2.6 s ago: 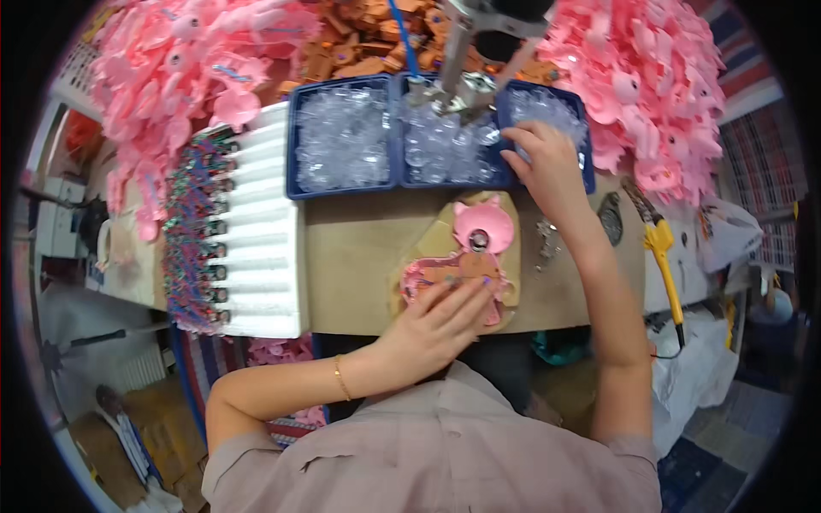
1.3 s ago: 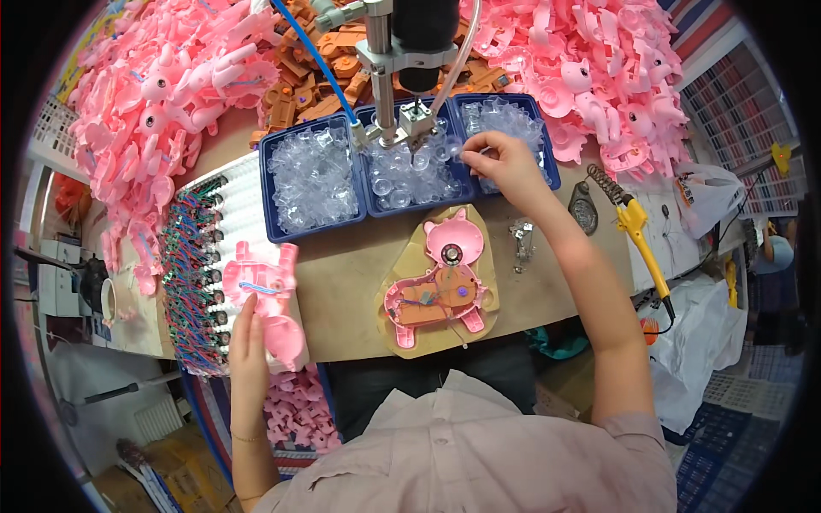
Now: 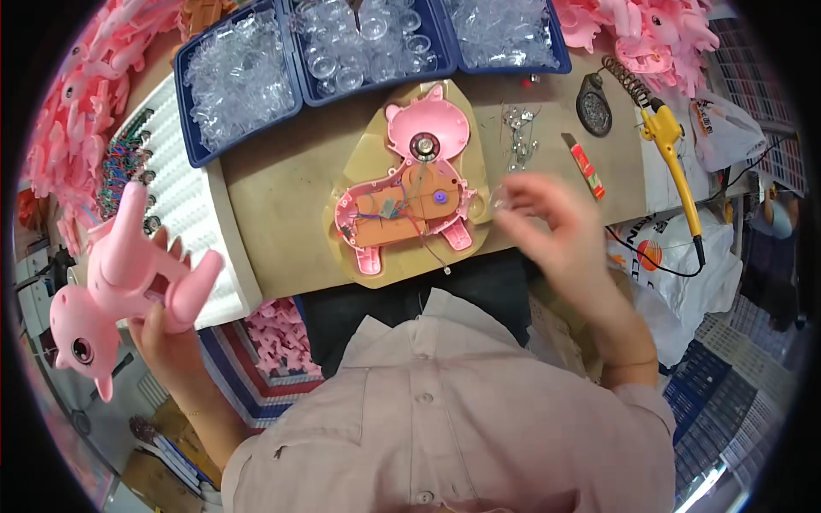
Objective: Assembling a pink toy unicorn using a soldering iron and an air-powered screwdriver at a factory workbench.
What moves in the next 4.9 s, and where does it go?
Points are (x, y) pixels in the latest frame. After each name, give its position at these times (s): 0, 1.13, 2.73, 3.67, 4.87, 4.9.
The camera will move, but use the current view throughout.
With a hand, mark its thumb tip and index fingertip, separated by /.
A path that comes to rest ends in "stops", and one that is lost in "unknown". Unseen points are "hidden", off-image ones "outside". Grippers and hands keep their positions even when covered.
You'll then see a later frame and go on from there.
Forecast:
pink unicorn shell half with blue lever: (126, 282) (220, 308) (339, 214) (438, 230) (394, 204) (392, 205)
left hand: (153, 294)/(128, 235) (228, 360)/(235, 241) (370, 251)/(351, 222) (397, 236)/(414, 200) (393, 291)/(410, 258) (389, 299)/(405, 268)
right hand: (502, 203)/(500, 172) (472, 254)/(448, 237) (387, 237)/(389, 226) (431, 247)/(393, 178) (429, 238)/(369, 183) (435, 236)/(370, 184)

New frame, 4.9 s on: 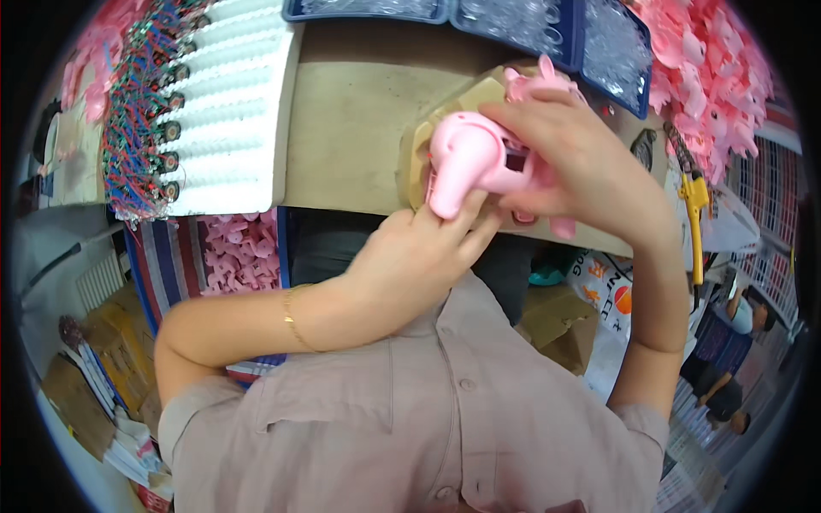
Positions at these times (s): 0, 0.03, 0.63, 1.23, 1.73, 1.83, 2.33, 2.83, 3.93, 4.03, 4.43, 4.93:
pink unicorn shell half with blue lever: (503, 144) (503, 144) (504, 141) (529, 143) (524, 139) (529, 142) (526, 143) (491, 166) (526, 141) (531, 143) (529, 144) (528, 116)
left hand: (439, 236)/(472, 206) (432, 243)/(466, 214) (448, 167)/(456, 116) (478, 194)/(536, 133) (488, 189)/(533, 135) (494, 187)/(533, 137) (501, 193)/(535, 140) (462, 177)/(498, 117) (509, 159)/(539, 119) (512, 155)/(541, 112) (524, 160)/(546, 108) (523, 170)/(545, 116)
right hand: (516, 190)/(484, 115) (520, 191)/(486, 116) (518, 192)/(485, 121) (534, 198)/(512, 220) (550, 184)/(556, 168) (557, 170)/(556, 159) (508, 48)/(516, 57) (422, 22)/(426, 36) (596, 86)/(579, 103) (578, 87)/(565, 103) (563, 106)/(556, 98) (579, 107)/(558, 108)

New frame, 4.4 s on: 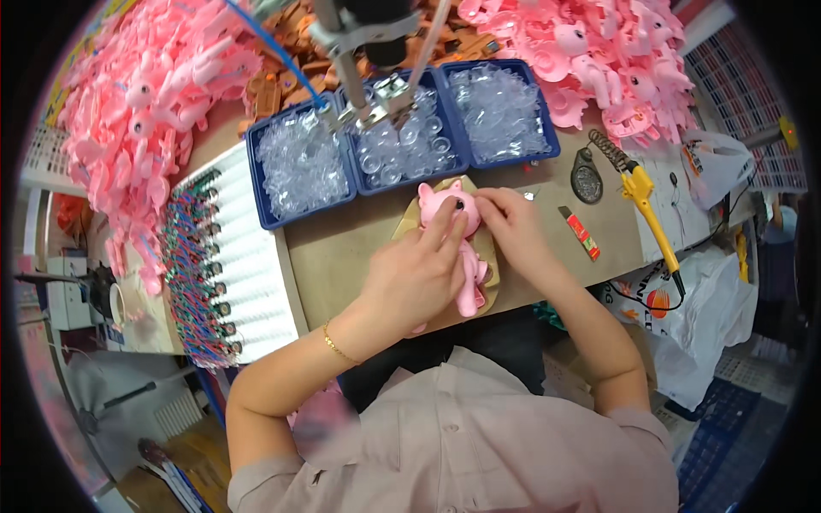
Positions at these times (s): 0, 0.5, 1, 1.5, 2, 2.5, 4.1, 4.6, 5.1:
pink unicorn shell half with blue lever: (462, 246) (430, 219) (433, 217) (408, 227) (422, 224) (449, 230) (454, 240) (454, 239) (454, 256)
left hand: (457, 264)/(456, 217) (460, 271)/(460, 222) (469, 271)/(461, 222) (462, 276)/(464, 252) (460, 278)/(459, 245) (454, 271)/(453, 240) (456, 257)/(449, 215) (456, 256)/(451, 213) (443, 255)/(443, 210)
right hand: (481, 198)/(477, 191) (490, 193)/(478, 201) (492, 192)/(470, 195) (431, 186)/(436, 186) (453, 162)/(450, 170) (489, 110)/(491, 149) unknown

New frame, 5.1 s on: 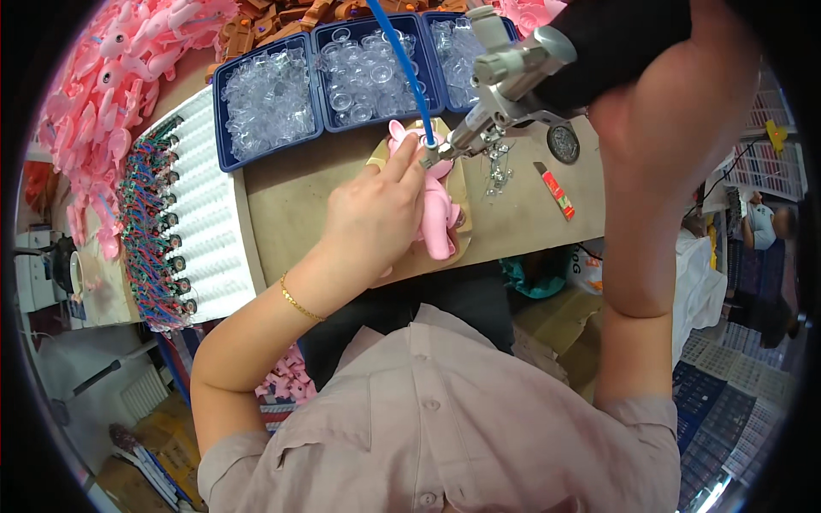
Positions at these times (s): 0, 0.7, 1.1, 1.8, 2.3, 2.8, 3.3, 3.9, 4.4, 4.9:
pink unicorn shell half with blue lever: (430, 190) (430, 211) (430, 211) (376, 216) (376, 216) (379, 215) (378, 217) (382, 229) (381, 231) (339, 248)
air-powered screwdriver: hidden (650, 104) (571, 158) (526, 33) (514, 61) (465, 7) (492, 16) (546, 26) outside outside
left hand: (413, 200)/(416, 152) (413, 189)/(418, 155) (407, 194)/(419, 157) (293, 95)/(287, 89) (266, 81)/(259, 71) (391, 303)/(386, 299) (396, 309)/(387, 320) (401, 312)/(392, 321) (403, 313)/(395, 323) (345, 276)/(343, 266)

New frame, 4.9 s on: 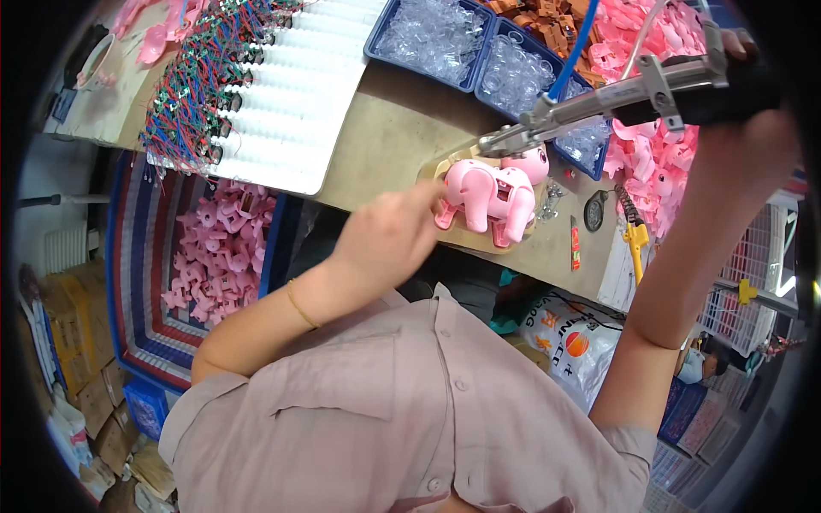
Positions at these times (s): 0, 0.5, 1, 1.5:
pink unicorn shell half with blue lever: (500, 183) (500, 183) (496, 205) (537, 192)
air-powered screwdriver: (680, 90) (704, 158) (645, 186) hidden
left hand: (442, 219)/(447, 209) (480, 197)/(483, 181) (462, 249)/(485, 232) (534, 247)/(532, 243)

